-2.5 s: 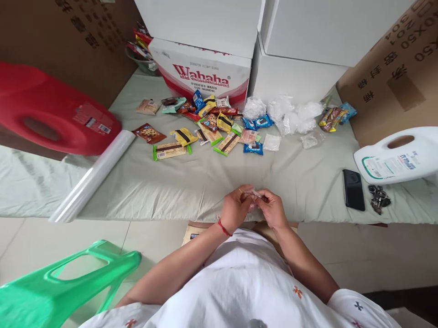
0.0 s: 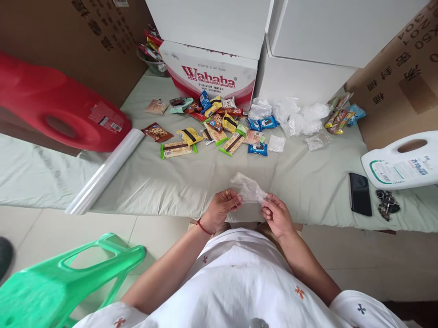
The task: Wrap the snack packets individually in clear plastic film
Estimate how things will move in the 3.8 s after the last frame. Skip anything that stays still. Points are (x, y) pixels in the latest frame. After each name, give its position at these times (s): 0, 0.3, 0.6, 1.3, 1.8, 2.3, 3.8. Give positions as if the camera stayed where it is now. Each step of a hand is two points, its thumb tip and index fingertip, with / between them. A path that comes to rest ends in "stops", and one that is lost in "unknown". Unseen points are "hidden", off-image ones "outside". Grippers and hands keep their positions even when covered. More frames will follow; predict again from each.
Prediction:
left hand: (244, 197)/(238, 201) (248, 201)/(241, 204) (237, 194)/(231, 195) (224, 193)/(218, 194) (222, 184)/(233, 193) (246, 199)/(240, 198) (219, 179)/(215, 185)
right hand: (262, 200)/(265, 202) (274, 197)/(269, 188) (275, 192)/(274, 194) (284, 196)/(281, 196) (291, 201)/(291, 201) (282, 212)/(279, 211) (270, 200)/(274, 184)

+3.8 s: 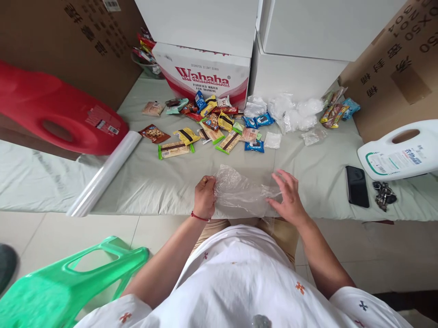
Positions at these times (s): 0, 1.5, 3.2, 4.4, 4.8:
clear plastic film sheet: (245, 192) (241, 194) (241, 186) (243, 187) (237, 183)
right hand: (267, 195)/(270, 179) (245, 177)/(245, 178) (210, 217)/(203, 213) (216, 218)/(206, 207) (217, 217)/(205, 209)

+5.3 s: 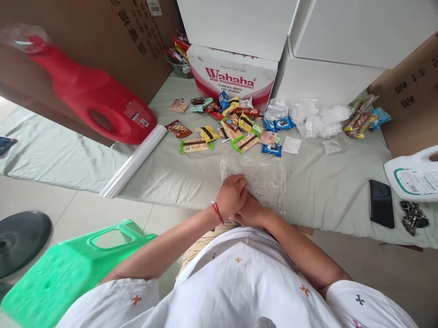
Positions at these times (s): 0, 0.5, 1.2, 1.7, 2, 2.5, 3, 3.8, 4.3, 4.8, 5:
clear plastic film sheet: (256, 185) (254, 186) (257, 192) (257, 192) (257, 192) (257, 192) (257, 192) (257, 192) (255, 188) (250, 197) (248, 197)
green-edged snack bar packets: (247, 141) (247, 141) (243, 141) (226, 131) (226, 123) (229, 132) (250, 181) (249, 181) stops
left hand: (243, 185)/(248, 185) (242, 167)/(236, 156) (243, 179)/(237, 162) (243, 179)/(237, 162) (242, 179)/(237, 162) (241, 178)/(237, 162) (231, 171)/(232, 158) (234, 172)/(231, 158) (228, 170)/(213, 151) (214, 180)/(217, 183) (207, 190)/(212, 196)
right hand: (231, 214)/(223, 203) (234, 231)/(228, 235) (250, 142)/(241, 137) (225, 140)/(231, 135) (227, 129)/(236, 120) (231, 144)/(238, 128) (254, 189)/(248, 174) (249, 171)/(247, 157) (248, 160)/(247, 161) (257, 184)/(248, 184) (257, 188)/(247, 188)

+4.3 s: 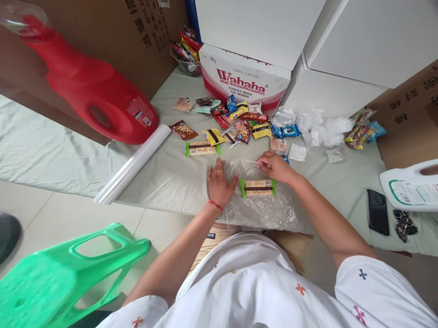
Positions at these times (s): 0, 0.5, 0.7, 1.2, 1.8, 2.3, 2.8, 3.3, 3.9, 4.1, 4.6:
clear plastic film sheet: (259, 194) (255, 203) (252, 202) (258, 203) (261, 200) (260, 200) (256, 199) (251, 197) (244, 193) (239, 191) (254, 188)
left hand: (236, 176)/(221, 156) (223, 186)/(226, 189) (216, 197)/(221, 202) (251, 200)/(261, 191) (256, 201)/(267, 190) (255, 202)/(270, 194) (255, 207)/(264, 200) (257, 197)/(259, 206) (242, 199)/(238, 195) (218, 189)/(215, 187) (262, 195)/(266, 182)
right hand: (257, 167)/(256, 168) (267, 192)/(257, 192) (267, 196)/(256, 195) (266, 198)/(256, 197) (277, 179)/(269, 167) (290, 182)/(285, 176) (275, 229)/(270, 220) (270, 187)/(264, 188) (260, 182)/(258, 184) (259, 181)/(256, 183) (272, 171)/(269, 173)

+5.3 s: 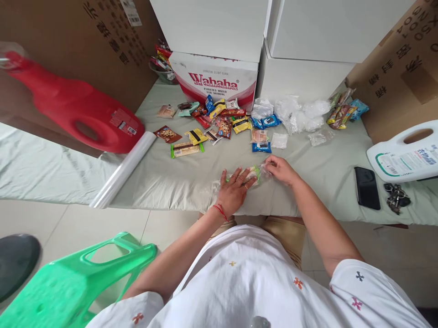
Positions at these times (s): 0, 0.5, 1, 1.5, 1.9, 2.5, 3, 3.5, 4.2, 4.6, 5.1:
clear plastic film sheet: (244, 180) (241, 180) (236, 180) (234, 182) (237, 182) (237, 183) (228, 190) (229, 190) (237, 187) (239, 183) (241, 179)
green-edged snack bar packets: (247, 177) (246, 176) (238, 178) (236, 180) (239, 179) (239, 180) (233, 184) (233, 187) (237, 184) (239, 182) (241, 179)
left hand: (244, 188)/(255, 179) (244, 186)/(249, 172) (239, 186)/(239, 168) (217, 182)/(217, 171) (244, 168)/(238, 169) (235, 173)/(236, 176) (211, 177)/(212, 175) (218, 202)/(212, 207) (234, 189)/(242, 184) (232, 183)/(235, 179) (241, 183)/(238, 173)
right hand: (260, 167)/(263, 168) (254, 164)/(257, 169) (243, 178)/(237, 172) (239, 187)/(232, 175) (239, 188)/(233, 179) (244, 189)/(233, 186) (233, 189)/(232, 176) (233, 194)/(229, 181) (245, 195)/(235, 179) (245, 192)/(237, 185) (249, 191)/(238, 187)

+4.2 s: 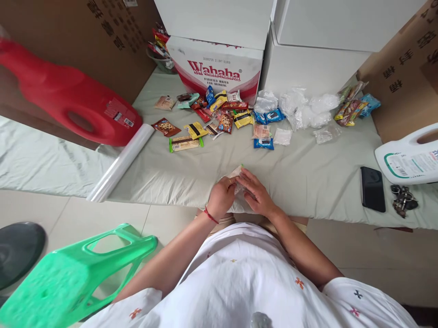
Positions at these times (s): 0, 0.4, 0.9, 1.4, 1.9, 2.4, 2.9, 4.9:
clear plastic film sheet: (237, 184) (239, 180) (241, 176) (238, 180) (231, 182) (226, 189) (234, 198) (345, 142)
green-edged snack bar packets: (237, 181) (239, 179) (241, 176) (238, 178) (231, 182) (226, 189) (234, 198) (345, 142)
small folded piece of clear film: (282, 137) (282, 137) (282, 137) (282, 137) (282, 137) (282, 137) (282, 137) (281, 170)
left hand: (234, 185)/(242, 181) (232, 180)/(235, 175) (241, 180)/(238, 169) (242, 189)/(238, 172) (233, 186)/(235, 179) (233, 185)/(231, 169) (241, 192)/(243, 185) (237, 298)/(242, 309)
right hand: (245, 192)/(235, 176) (245, 190)/(237, 182) (249, 189)/(238, 183) (240, 190)/(231, 176) (241, 186)/(231, 177) (235, 191)/(235, 192) (236, 204)/(238, 208) (284, 176)/(289, 179)

